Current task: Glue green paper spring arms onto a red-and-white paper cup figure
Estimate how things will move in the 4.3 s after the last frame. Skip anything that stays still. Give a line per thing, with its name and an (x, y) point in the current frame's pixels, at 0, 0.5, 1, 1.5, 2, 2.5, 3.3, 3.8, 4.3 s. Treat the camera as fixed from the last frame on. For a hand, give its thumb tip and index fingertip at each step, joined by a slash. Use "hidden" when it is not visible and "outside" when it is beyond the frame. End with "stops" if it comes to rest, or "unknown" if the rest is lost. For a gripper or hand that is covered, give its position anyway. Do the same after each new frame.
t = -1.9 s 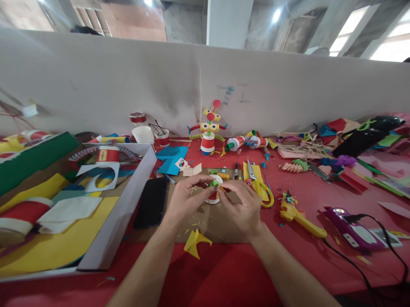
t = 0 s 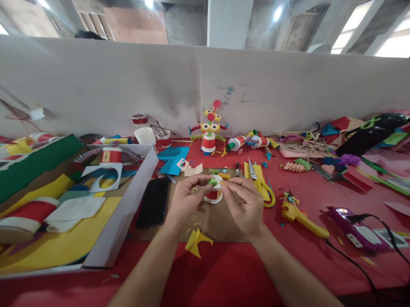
green paper spring arm: (213, 182) (213, 182) (206, 177) (210, 209) (229, 234) (225, 229) (226, 231) (226, 231) (198, 216)
small yellow paper claw: (217, 188) (215, 189) (233, 189) (236, 219) stops
yellow hot glue gun: (300, 217) (300, 217) (300, 217) (300, 217) (295, 211) (287, 237) (276, 242) (277, 245) (297, 201)
left hand: (213, 185)/(213, 180) (213, 187)/(215, 179) (204, 179)/(205, 172) (210, 217)/(210, 202) (228, 240)/(227, 231) (227, 236)/(223, 227) (226, 237)/(225, 229) (225, 237)/(224, 228) (199, 221)/(194, 211)
right hand: (225, 189)/(218, 183) (221, 194)/(214, 182) (238, 192)/(236, 190) (266, 220)/(257, 209) (299, 220)/(299, 212) (293, 249)/(280, 253) (279, 253)/(291, 275) (278, 255)/(294, 276) (296, 206)/(299, 202)

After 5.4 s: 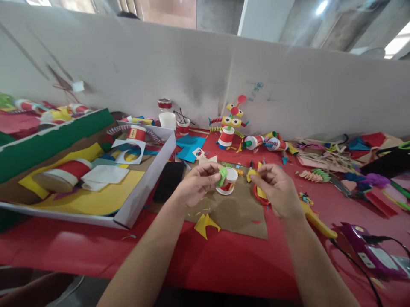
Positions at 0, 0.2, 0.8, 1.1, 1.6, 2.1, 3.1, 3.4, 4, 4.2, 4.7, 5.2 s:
green paper spring arm: (222, 176) (228, 177) (232, 180) (233, 181) (233, 181) (233, 181) (232, 181) (232, 181) (232, 181) (232, 181) (228, 173) (238, 178)
small yellow paper claw: (251, 174) (250, 172) (247, 175) (244, 176) (244, 177) (243, 177) (242, 180) (242, 177) (241, 179) (242, 179) (238, 168) (251, 178)
left hand: (223, 176)/(222, 172) (228, 178)/(228, 176) (236, 182)/(232, 179) (237, 183)/(233, 179) (239, 185)/(234, 180) (241, 185)/(235, 180) (237, 185)/(235, 181) (236, 184)/(234, 180) (235, 184)/(234, 180) (236, 182)/(234, 179) (230, 174)/(230, 168) (233, 173)/(236, 168)
right hand: (250, 176)/(256, 174) (248, 172)/(253, 168) (245, 179)/(245, 178) (241, 181)/(242, 180) (240, 182)/(241, 181) (239, 183)/(240, 183) (237, 185)/(240, 186) (238, 183)/(241, 184) (236, 184)/(239, 186) (238, 184)/(240, 185) (257, 170)/(255, 175) (233, 184)/(233, 175)

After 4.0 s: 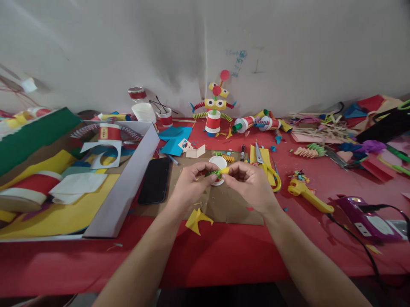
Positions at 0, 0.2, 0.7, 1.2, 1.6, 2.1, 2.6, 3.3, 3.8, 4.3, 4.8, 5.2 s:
green paper spring arm: (217, 173) (218, 173) (212, 165) (222, 170) (222, 169) (233, 164) (237, 160) (241, 159) (235, 165) (234, 165) (234, 166) (243, 161)
green paper spring arm: hidden hidden hidden hidden hidden (183, 188) (197, 158) (193, 159) (199, 164) (200, 165) (199, 164) (189, 166)
small yellow paper claw: (225, 171) (226, 171) (220, 158) (236, 169) (237, 164) (247, 158) (250, 154) (254, 154) (246, 162) (246, 164) (246, 164) (255, 159)
left hand: (221, 176)/(220, 172) (221, 174)/(220, 170) (213, 166)/(213, 159) (215, 165)/(219, 158) (220, 173)/(220, 160) (186, 193)/(188, 180) (199, 160)/(196, 159) (198, 159)/(193, 157) (209, 167)/(201, 162) (209, 167)/(201, 162) (208, 167)/(200, 163) (198, 168)/(192, 165)
right hand: (222, 177)/(225, 178) (224, 175)/(226, 176) (244, 156)/(242, 163) (217, 177)/(217, 166) (220, 173)/(217, 165) (230, 166)/(228, 159) (230, 165)/(232, 158) (234, 161)/(238, 160) (227, 166)/(232, 165) (226, 168)/(232, 164) (225, 168)/(231, 164) (234, 162)/(239, 161)

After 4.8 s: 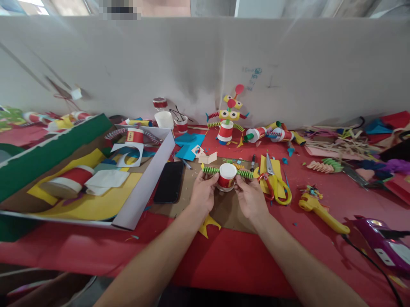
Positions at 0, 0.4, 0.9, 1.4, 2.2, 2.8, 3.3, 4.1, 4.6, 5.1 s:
green paper spring arm: (245, 174) (252, 170) (257, 170) (264, 170) (260, 165) (244, 171) (261, 162) (244, 169) (256, 164) (261, 164)
green paper spring arm: (211, 170) (203, 171) (200, 174) (198, 171) stops
small yellow paper claw: (256, 173) (265, 169) (268, 169) (268, 166) (269, 160) (248, 161) (274, 158) hidden hidden (271, 160)
left hand: (220, 173)/(212, 169) (210, 173)/(204, 169) (205, 177)/(200, 174) (215, 193)/(211, 184) (219, 169)/(221, 163) (188, 157)/(185, 151) (226, 174)/(225, 160) (207, 163)/(207, 165) unknown
right hand: (236, 175)/(242, 172) (245, 170)/(250, 170) (247, 170)/(252, 170) (254, 168)/(258, 173) (251, 167)/(250, 166) (237, 178)/(239, 175) (255, 167)/(257, 164) (244, 174)/(248, 174) (256, 164)/(257, 170) (253, 163)/(258, 167)

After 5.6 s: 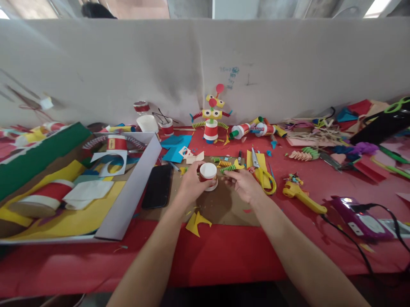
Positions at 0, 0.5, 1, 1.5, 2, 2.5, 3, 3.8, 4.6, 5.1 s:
red-and-white paper cup: (208, 177) (206, 179) (209, 184) (209, 182) (211, 185) (212, 186) (210, 179) (206, 181) (211, 184) (210, 183)
green paper spring arm: (227, 170) (222, 179) stops
small yellow paper claw: (238, 165) (232, 173) stops
yellow hot glue gun: (300, 195) (300, 195) (290, 190) (297, 188) (264, 191) (249, 197) (264, 196) (270, 199) (258, 196) (260, 195)
left hand: (213, 181)/(207, 164) (211, 182)/(207, 168) (214, 191)/(211, 174) (212, 192)/(209, 172) (209, 196)/(212, 172) (210, 196)/(213, 173) (203, 186)/(210, 170) (197, 188)/(207, 173) (206, 194)/(215, 169) (207, 194)/(214, 171)
right hand: (222, 171)/(226, 170) (219, 176)/(227, 170) (290, 197)/(287, 186) (303, 197)/(303, 189) (260, 201)/(254, 204) (249, 206)/(243, 210) (261, 204)/(253, 205) (264, 206)/(253, 208) (254, 204)/(248, 210) unknown

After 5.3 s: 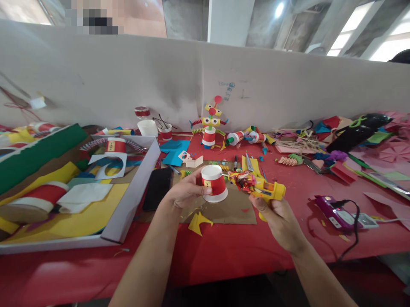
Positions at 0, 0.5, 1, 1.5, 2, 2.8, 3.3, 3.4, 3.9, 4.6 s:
red-and-white paper cup: (214, 183) (214, 183) (198, 172) (202, 176) (213, 180) (218, 181) stops
green paper spring arm: (224, 178) (224, 178) (224, 178) (222, 180) (243, 167) (244, 171) (241, 171) (241, 170) (240, 171) (238, 175)
small yellow paper claw: (230, 175) (230, 175) (230, 175) (238, 176) (246, 178) (244, 179) stops
yellow hot glue gun: (261, 187) (263, 187) (286, 185) (294, 191) stops
left hand: (212, 192)/(217, 173) (213, 193)/(218, 175) (202, 175)/(201, 161) (208, 180)/(204, 162) (220, 188)/(215, 171) (226, 191)/(219, 172) stops

